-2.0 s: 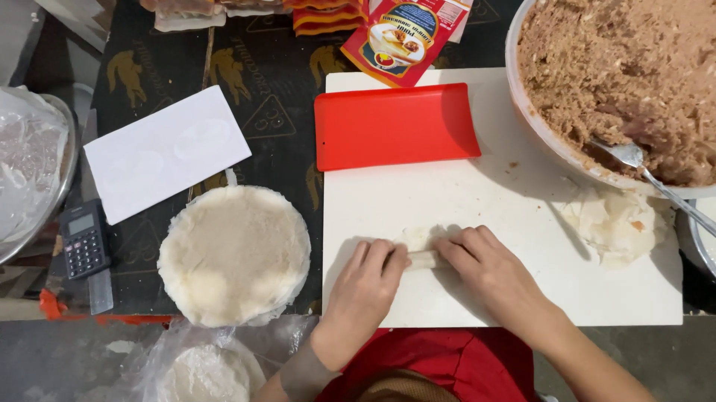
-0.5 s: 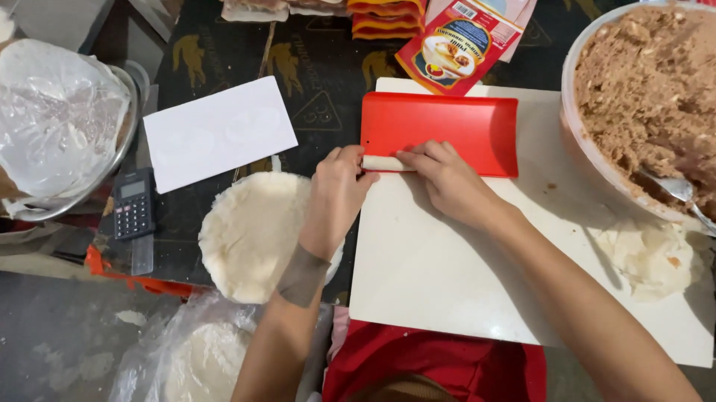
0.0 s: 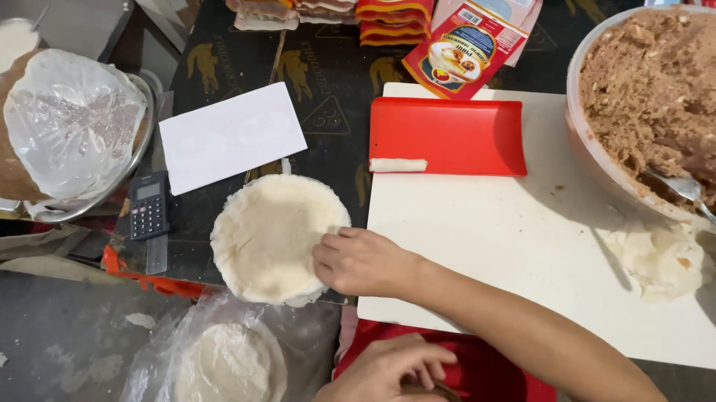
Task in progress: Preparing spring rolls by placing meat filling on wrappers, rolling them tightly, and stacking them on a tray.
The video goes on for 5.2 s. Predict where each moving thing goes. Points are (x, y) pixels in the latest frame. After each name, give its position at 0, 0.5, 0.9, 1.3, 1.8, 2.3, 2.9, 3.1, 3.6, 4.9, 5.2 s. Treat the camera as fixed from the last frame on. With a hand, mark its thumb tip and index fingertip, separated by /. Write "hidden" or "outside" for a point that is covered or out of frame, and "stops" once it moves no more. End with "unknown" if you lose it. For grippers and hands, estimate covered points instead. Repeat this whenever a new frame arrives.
stack of round wrappers: (280, 239) (445, 290) (463, 279) (457, 292) (352, 279) (278, 246) stops
thin wrapper / ragged-edged spring roll: hidden hidden hidden (473, 277) (468, 277) (498, 274) (484, 276) (471, 295) (460, 306) (473, 294) (472, 294)
metal fork: (700, 205) (700, 205) (700, 205) (700, 205) (700, 205) (700, 205) (700, 205) (700, 205) (700, 205) outside (692, 178)
left hand: (445, 401)/(455, 363) (367, 309)/(397, 275) (419, 306)/(425, 288) (435, 329)/(432, 293) (296, 268)/(305, 264) (448, 311)/(444, 294) (481, 311)/(499, 316) (464, 321)/(480, 331) (474, 334)/(473, 338) (471, 323)/(474, 337) (469, 323)/(476, 336)
right hand: (324, 254)/(326, 260) (479, 353)/(462, 312) (448, 343)/(454, 340) (478, 306)/(481, 313) (501, 258)/(530, 284) (657, 318)/(667, 295) outside outside (479, 291)/(464, 238) outside (700, 222)/(691, 181)

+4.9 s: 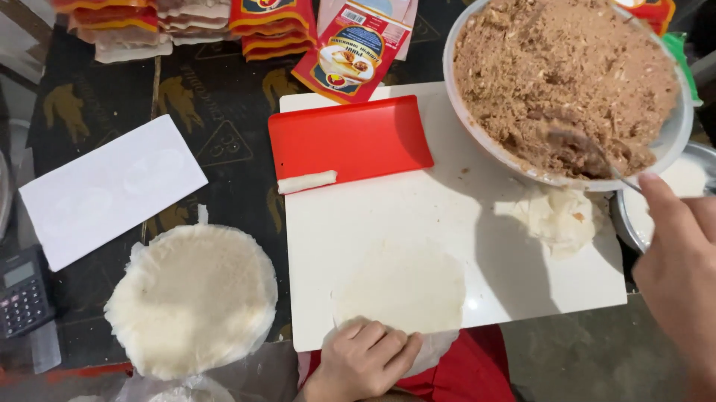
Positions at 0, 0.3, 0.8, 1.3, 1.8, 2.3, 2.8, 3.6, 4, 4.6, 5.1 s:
thin wrapper / ragged-edged spring roll: (401, 301) (400, 302) (397, 303) (400, 301) (400, 309) (399, 315) (410, 282) (401, 302) (407, 297) (400, 296) (398, 295)
metal fork: (615, 172) (557, 152) (471, 282) (445, 317) (455, 302) (442, 287) (581, 188) stops
left hand: (406, 329)/(412, 342) (404, 330)/(414, 341) (406, 331)/(422, 330) (384, 333)/(382, 309) (404, 344)/(404, 350) (409, 342)/(399, 354) (413, 289)/(398, 263) (361, 340)/(349, 336) (400, 333)/(406, 328) (411, 332)/(407, 309) (410, 322)/(406, 307)
right hand: (663, 215)/(639, 180) (579, 185)/(565, 149) (522, 296)/(486, 273) (519, 342)/(465, 311) (542, 328)/(468, 295) (515, 302)/(469, 283) (451, 277)/(443, 250) (404, 342)/(383, 322) (436, 335)/(434, 305) (423, 336)/(415, 308) (419, 329)/(416, 318)

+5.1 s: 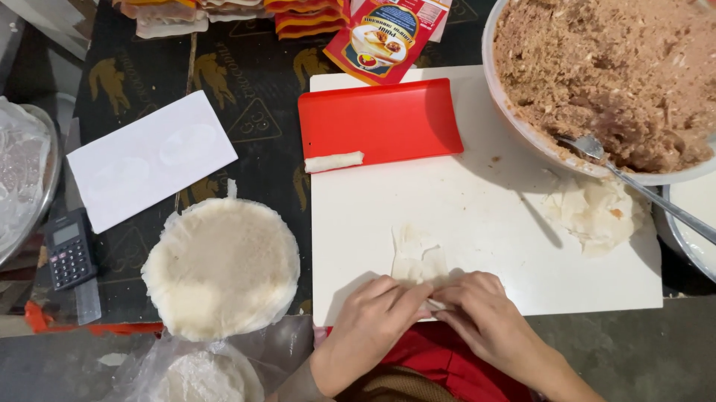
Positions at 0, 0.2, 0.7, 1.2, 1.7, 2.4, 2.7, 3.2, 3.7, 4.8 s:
thin wrapper / ragged-edged spring roll: (422, 279) (423, 274) (419, 266) (417, 257) (419, 241) (412, 218) (418, 211) (416, 208) (361, 137) (324, 153)
left hand: (432, 306)/(429, 291) (429, 292)/(419, 283) (400, 266)/(402, 263) (405, 271)/(401, 240) (407, 247)/(406, 227) (400, 227)/(401, 222) (399, 217)/(405, 204) (413, 218)/(408, 203) (323, 179)/(305, 151) outside/(416, 351)
right hand: (439, 315)/(437, 304) (441, 295)/(438, 276) (454, 278)/(439, 256) (453, 274)/(436, 239) (447, 255)/(435, 225) (444, 226)/(431, 220) (438, 213)/(430, 198) (425, 222)/(421, 205) (379, 142)/(378, 129) (257, 283)/(273, 292)

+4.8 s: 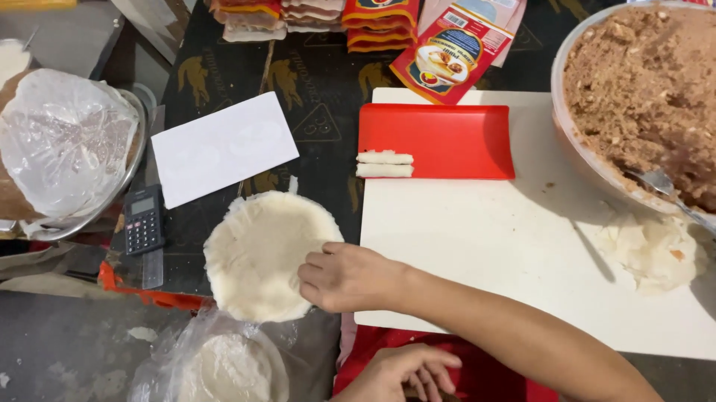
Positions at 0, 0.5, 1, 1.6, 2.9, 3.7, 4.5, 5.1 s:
stack of round wrappers: (274, 256) (448, 288) (462, 261) (435, 268) (322, 238) stops
thin wrapper / smooth spring roll: hidden hidden hidden hidden hidden (473, 266) (487, 275) (507, 280)
thin translucent round wrapper: hidden hidden hidden hidden hidden (433, 260) (347, 248) (288, 226)
left hand: outside/(452, 362) (375, 305)/(399, 272) (457, 319)/(439, 267) (415, 296)/(424, 276) (456, 301)/(441, 259) (424, 277)/(426, 271) (303, 233)/(315, 220) (460, 257)/(452, 227)
right hand: (309, 272)/(322, 283) (469, 359)/(467, 314) (454, 325)/(457, 327) (479, 273)/(478, 276) (457, 286)/(452, 270) (467, 273)/(473, 283) (541, 247)/(547, 249) (594, 279)/(611, 233)

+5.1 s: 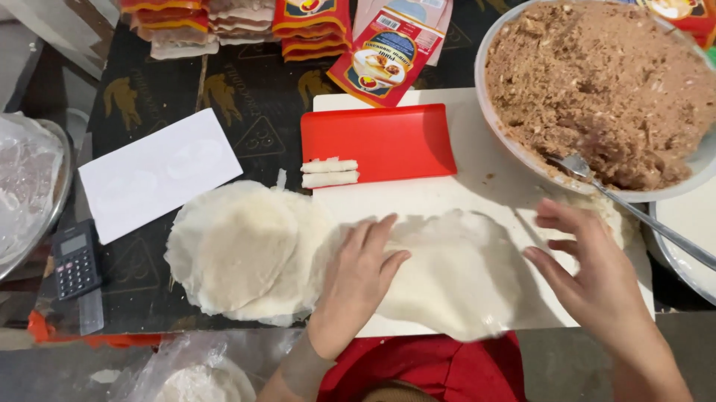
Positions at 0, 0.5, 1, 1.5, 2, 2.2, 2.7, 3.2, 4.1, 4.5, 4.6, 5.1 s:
metal fork: (615, 199) (615, 199) (615, 199) (615, 199) (615, 199) (615, 199) (615, 199) (619, 187) (608, 192) (468, 314) (503, 319) (464, 320)
thin wrapper / smooth spring roll: (453, 274) (429, 276) (425, 289) (422, 293) (420, 289) (419, 291) (421, 288) (421, 295) stops
left hand: (409, 257)/(398, 227) (389, 304)/(413, 299) (407, 318)/(417, 329) (419, 319)/(411, 336) (433, 329)/(418, 341) (432, 330)/(423, 341) (418, 332)/(432, 328) (426, 324)/(432, 324) (423, 316)/(417, 331) (424, 303)/(430, 313) (414, 309)/(418, 316) (401, 308)/(407, 306)
right hand: (534, 262)/(544, 217) (694, 306)/outside (599, 301)/(624, 256) (438, 291)/(409, 238) (416, 277)/(391, 227) (399, 299)/(362, 259) (437, 302)/(421, 238) (667, 236)/(645, 189) (632, 212)/(614, 198) (538, 348)/(481, 315) (564, 347)/(515, 315) (548, 349)/(486, 314)

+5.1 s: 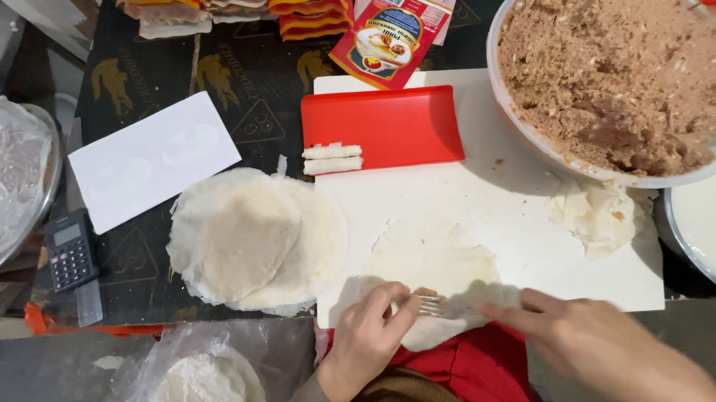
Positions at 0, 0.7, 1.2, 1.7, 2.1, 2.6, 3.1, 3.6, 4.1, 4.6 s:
metal fork: (470, 309) (650, 163) (634, 168) stops
thin wrapper / smooth spring roll: (428, 284) (436, 272) (427, 273) (426, 270) (439, 267) (426, 272) (427, 263) (426, 257) (431, 228) (417, 205)
left hand: (406, 299)/(412, 296) (427, 281)/(423, 280) (429, 317)/(423, 290) (378, 312)/(365, 299) (415, 301)/(422, 307) (423, 308)/(420, 291) (425, 276)/(405, 284) (397, 263)/(405, 260) (427, 257)/(416, 208) (403, 217)/(403, 193)
right hand: (554, 338)/(491, 303) (681, 207)/(668, 210) (436, 319)/(440, 283) (422, 315)/(402, 293) (462, 317)/(463, 297) (448, 324)/(436, 301) (450, 291)/(445, 262) (465, 280)/(448, 256) (428, 276)/(450, 211) (446, 209)/(439, 199)

